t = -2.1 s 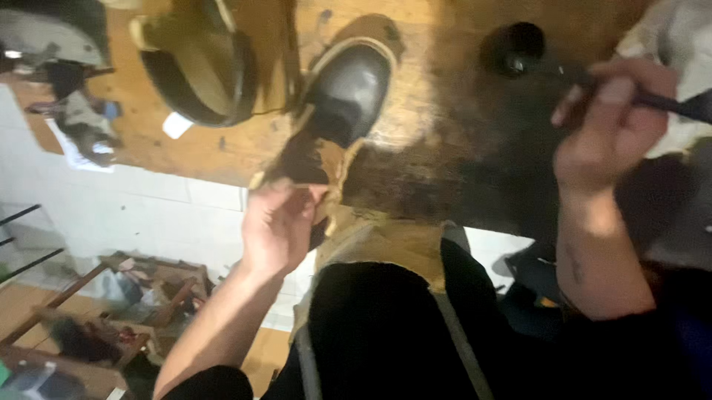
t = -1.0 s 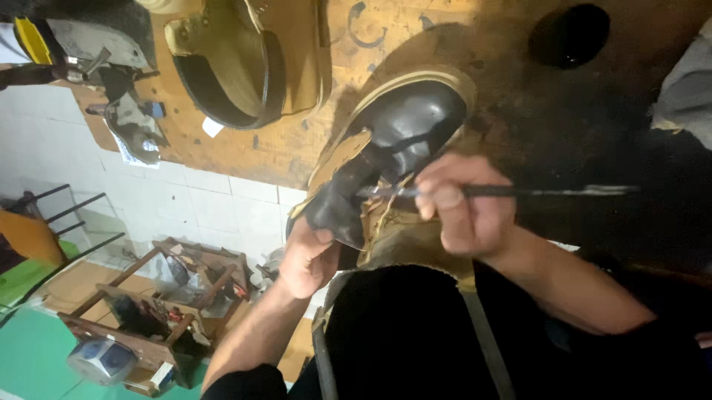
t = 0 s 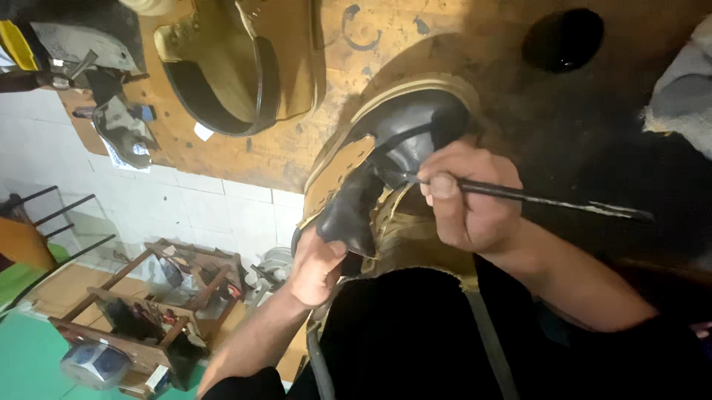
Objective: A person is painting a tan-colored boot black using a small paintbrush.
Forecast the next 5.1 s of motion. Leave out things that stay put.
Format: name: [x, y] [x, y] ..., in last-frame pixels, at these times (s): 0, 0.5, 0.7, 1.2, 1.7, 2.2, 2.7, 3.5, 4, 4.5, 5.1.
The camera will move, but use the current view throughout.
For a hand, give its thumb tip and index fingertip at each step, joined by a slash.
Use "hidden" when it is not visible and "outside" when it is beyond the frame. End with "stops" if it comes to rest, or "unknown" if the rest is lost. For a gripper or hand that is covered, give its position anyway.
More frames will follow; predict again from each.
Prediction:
thin black paintbrush: [517, 194] [523, 189] [513, 202] [523, 198] [505, 236] [477, 264] [478, 280] [489, 276] [502, 257] [511, 248] [530, 219]
left hand: [345, 242]/[363, 221] [350, 255]/[366, 243] [360, 254]/[387, 234] [343, 258]/[365, 239] [348, 243]/[368, 224] [346, 226]/[362, 216] [344, 225]/[364, 220] [345, 233]/[356, 231] [359, 213]/[368, 214] [346, 231]/[365, 226] [354, 248]/[366, 239]
right hand: [440, 171]/[419, 183] [453, 170]/[429, 181] [439, 189]/[420, 216] [451, 172]/[430, 185] [453, 217]/[430, 215] [435, 246]/[426, 243] [432, 247]/[427, 241] [429, 236]/[421, 226] [452, 220]/[451, 238] [456, 217]/[453, 236] [471, 199]/[440, 209]

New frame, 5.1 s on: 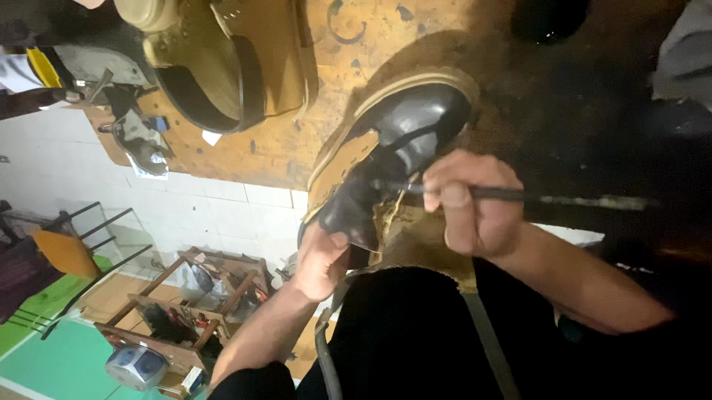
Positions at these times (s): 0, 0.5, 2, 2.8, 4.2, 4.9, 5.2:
black and tan boot: [376, 164] [379, 161] [380, 164] [376, 157] [400, 130] [396, 138] [383, 140]
thin black paintbrush: [516, 196] [509, 196] [505, 193] [500, 222] outside outside outside
left hand: [357, 241]/[368, 232] [363, 230]/[376, 210] [364, 229]/[377, 215] [353, 216]/[364, 201] [392, 186]/[377, 186] [373, 180]/[367, 189] [352, 198]/[337, 191]
right hand: [453, 178]/[426, 192] [440, 189]/[419, 197] [440, 176]/[421, 212] [440, 210]/[419, 225] outside outside outside/[711, 46]

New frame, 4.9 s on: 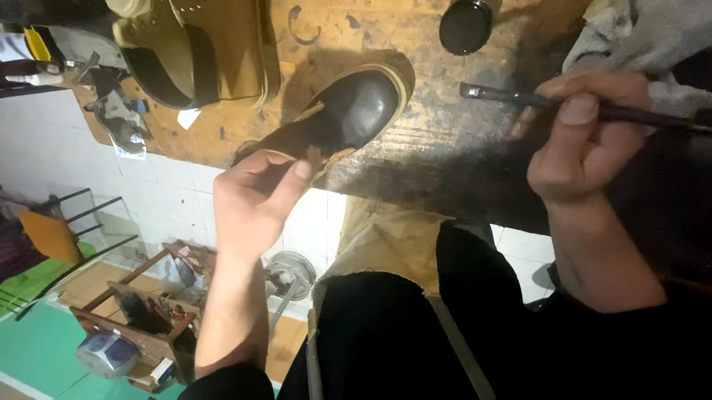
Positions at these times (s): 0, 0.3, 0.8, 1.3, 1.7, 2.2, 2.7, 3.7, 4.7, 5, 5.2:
black and tan boot: [329, 128] [325, 131] [319, 131] [318, 131] [313, 128] [317, 125] [315, 129] [323, 125] stops
thin black paintbrush: [587, 109] [600, 85] [579, 37] [566, 36] [565, 46] [440, 149] [408, 155] [418, 165] [422, 180] stops
left hand: [305, 162]/[304, 171] [293, 179]/[283, 173] [296, 165]/[292, 170] [290, 164]/[289, 177] [280, 164]/[289, 167] [269, 165]/[288, 157] [266, 170]/[285, 161] [267, 167]/[285, 150] [267, 169]/[281, 146] [260, 173]/[273, 151] [261, 165]/[277, 142]
right hand: [579, 96]/[561, 88] [575, 71]/[565, 70] [513, 25]/[507, 25] [504, 25]/[504, 34] [564, 32]/[557, 31] [409, 151]/[386, 168] [376, 157]/[356, 159] [392, 167]/[370, 171] [389, 179]/[369, 175] [392, 176]/[373, 174] [387, 178]/[368, 175]

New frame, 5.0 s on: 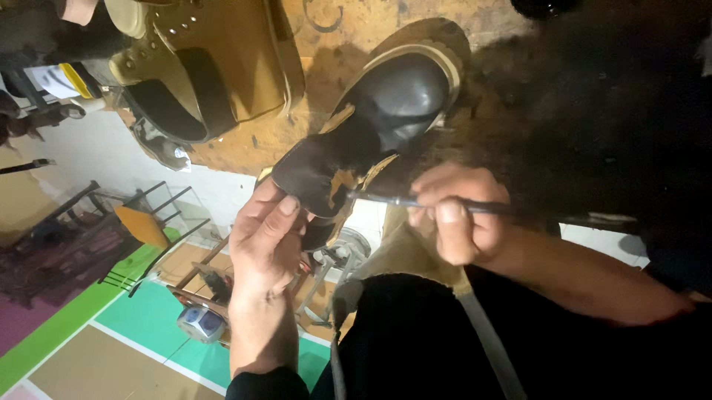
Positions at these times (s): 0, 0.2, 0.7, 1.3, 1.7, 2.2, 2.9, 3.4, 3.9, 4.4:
thin black paintbrush: [489, 208] [486, 213] [493, 198] [497, 186] [496, 180] [488, 176] [506, 181] [492, 185] [496, 188] [498, 180]
right hand: [445, 203]/[420, 200] [438, 209]/[413, 203] [459, 193]/[435, 195] [463, 182]/[433, 182] [464, 174]/[433, 177] [449, 169]/[419, 180] [469, 175]/[439, 173] [456, 175]/[425, 174] [453, 179]/[425, 177] [457, 175]/[431, 173]

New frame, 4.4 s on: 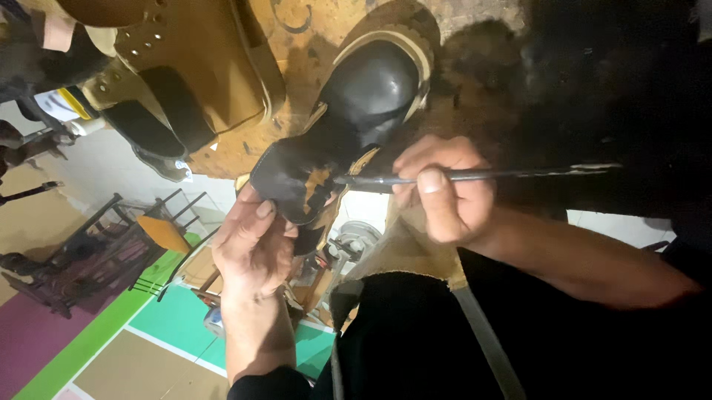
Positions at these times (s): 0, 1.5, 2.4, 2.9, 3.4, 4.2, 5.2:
thin black paintbrush: [476, 173] [476, 143] [421, 127] [418, 142] [433, 126] [430, 106] [443, 133]
right hand: [433, 171]/[407, 171] [380, 151]/[379, 157] [347, 154]/[363, 142] [342, 169]/[356, 156] [355, 149]/[367, 146] [350, 137]/[361, 137] [357, 153]/[367, 152]

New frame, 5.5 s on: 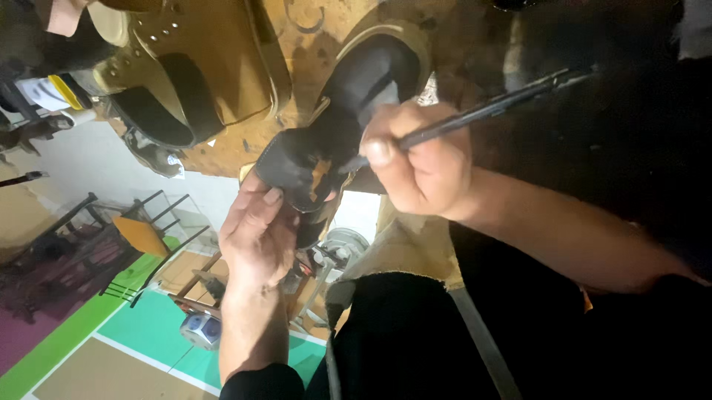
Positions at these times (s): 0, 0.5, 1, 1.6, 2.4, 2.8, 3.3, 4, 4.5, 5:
black and tan boot: [337, 128] [337, 129] [335, 130] [336, 129] [337, 129] [335, 129] [335, 134] [337, 142] [333, 144] [330, 141]
thin black paintbrush: [467, 118] [462, 120] [456, 129] [461, 162] [461, 153] [471, 151] [558, 160] outside outside [647, 113]
left hand: [275, 196]/[294, 159] [281, 197]/[298, 158] [282, 198]/[295, 157] [281, 198]/[294, 167] [283, 200]/[294, 164] [278, 197]/[295, 162] [288, 196]/[297, 162] [293, 196]/[306, 168] [291, 201]/[306, 175] [295, 200]/[306, 167]
right hand: [374, 145]/[374, 159] [401, 121]/[378, 131] [385, 135]/[362, 150] [387, 155]/[365, 158] [391, 146]/[363, 155] [409, 148]/[390, 152] [510, 155]/[473, 143] outside outside [668, 118]/[591, 106]

